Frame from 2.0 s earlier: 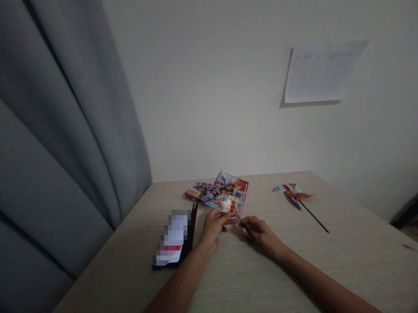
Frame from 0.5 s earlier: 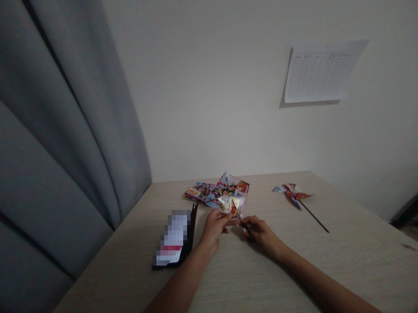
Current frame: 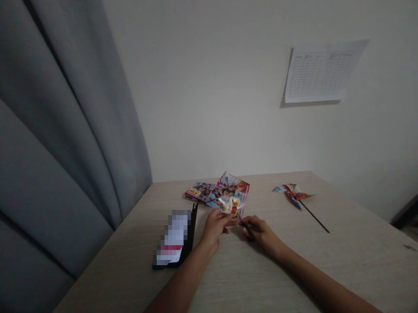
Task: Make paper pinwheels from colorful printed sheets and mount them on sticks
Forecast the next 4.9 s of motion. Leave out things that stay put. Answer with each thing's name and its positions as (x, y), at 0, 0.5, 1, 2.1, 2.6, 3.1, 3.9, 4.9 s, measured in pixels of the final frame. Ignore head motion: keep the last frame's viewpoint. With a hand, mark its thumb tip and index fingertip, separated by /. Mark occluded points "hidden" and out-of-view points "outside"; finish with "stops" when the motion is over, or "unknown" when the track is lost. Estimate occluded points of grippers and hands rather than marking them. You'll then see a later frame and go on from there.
colorful printed paper square: (230, 195) (231, 196) (231, 197) (231, 199) (230, 200) (226, 197) (239, 204) (240, 201)
black-handled scissors: (243, 223) (243, 223) (243, 223) (243, 222) (244, 222) (248, 217) (259, 205) (259, 204)
left hand: (235, 213)/(231, 212) (235, 215)/(231, 213) (235, 215)/(231, 213) (236, 214)/(230, 214) (233, 213)/(229, 209) (224, 208)/(222, 205) (226, 211)/(226, 210) (241, 219)/(238, 214)
right hand: (242, 229)/(240, 226) (242, 229)/(240, 226) (242, 229)/(240, 227) (242, 229)/(239, 226) (243, 228)/(240, 225) (248, 225)/(246, 217) (258, 214)/(258, 203) (257, 212)/(258, 203)

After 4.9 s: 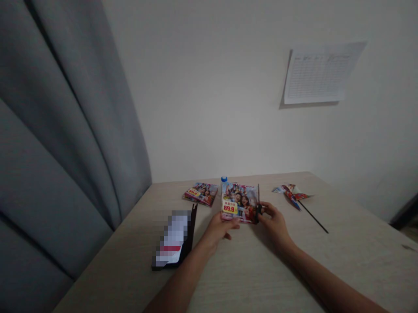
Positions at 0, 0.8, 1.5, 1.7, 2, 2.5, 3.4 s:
colorful printed paper square: (239, 202) (237, 202) (235, 202) (234, 201) (229, 197) (218, 193) (213, 191)
black-handled scissors: (259, 204) (256, 208) (254, 209) (254, 209) (252, 210) (248, 217) (244, 222)
left hand: (240, 220)/(237, 215) (239, 219)/(237, 216) (237, 218)/(235, 215) (236, 216)/(233, 214) (231, 210)/(228, 209) (224, 207)/(222, 205) (218, 205)/(215, 202)
right hand: (256, 212)/(258, 204) (251, 216)/(252, 207) (250, 218)/(250, 208) (251, 216)/(251, 207) (249, 217)/(248, 209) (249, 225)/(245, 221) (247, 231)/(242, 225)

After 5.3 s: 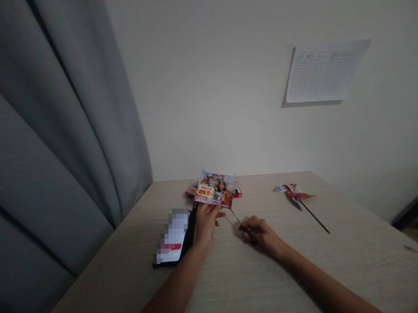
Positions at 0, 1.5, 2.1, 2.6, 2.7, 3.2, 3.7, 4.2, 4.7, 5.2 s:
colorful printed paper square: (216, 189) (220, 190) (219, 190) (219, 190) (219, 190) (221, 191) (223, 192) (223, 192) (222, 190) (226, 193)
left hand: (222, 204)/(219, 201) (226, 206)/(222, 204) (225, 206)/(222, 204) (225, 207)/(222, 205) (225, 206)/(222, 205) (227, 207)/(223, 207) (228, 207)/(224, 207) (229, 207)/(224, 207) (228, 207)/(224, 208) (231, 210)/(226, 211)

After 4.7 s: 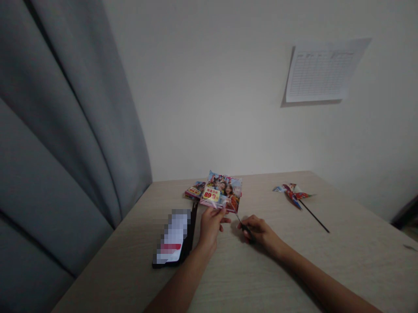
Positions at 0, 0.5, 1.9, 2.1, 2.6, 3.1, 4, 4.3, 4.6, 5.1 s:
colorful printed paper square: (222, 190) (226, 193) (227, 194) (227, 195) stops

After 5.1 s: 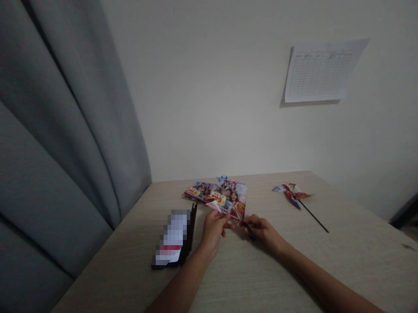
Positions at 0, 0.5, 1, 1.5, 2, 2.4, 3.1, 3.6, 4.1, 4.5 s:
colorful printed paper square: (228, 197) (228, 197) (226, 196) (231, 204) (238, 217) (235, 217) (234, 218) (234, 219) stops
black-handled scissors: (244, 223) (246, 221) (255, 223) (258, 207) (255, 213) (253, 214) (259, 205) (260, 205) (260, 204) (255, 200)
left hand: (232, 214)/(230, 211) (232, 213)/(229, 212) (231, 212)/(227, 212) (234, 218)/(231, 215) (237, 229)/(235, 221) (231, 224)/(229, 224) (221, 221)/(217, 198) (225, 226)/(223, 196) (229, 229)/(228, 217) (229, 229)/(229, 216)
right hand: (244, 231)/(241, 228) (247, 227)/(242, 221) (260, 227)/(250, 219) (261, 212)/(257, 206) (260, 219)/(253, 210) (258, 221)/(251, 212) (264, 210)/(264, 210) (267, 209)/(265, 210) (264, 210)/(261, 207) (267, 210)/(258, 202)

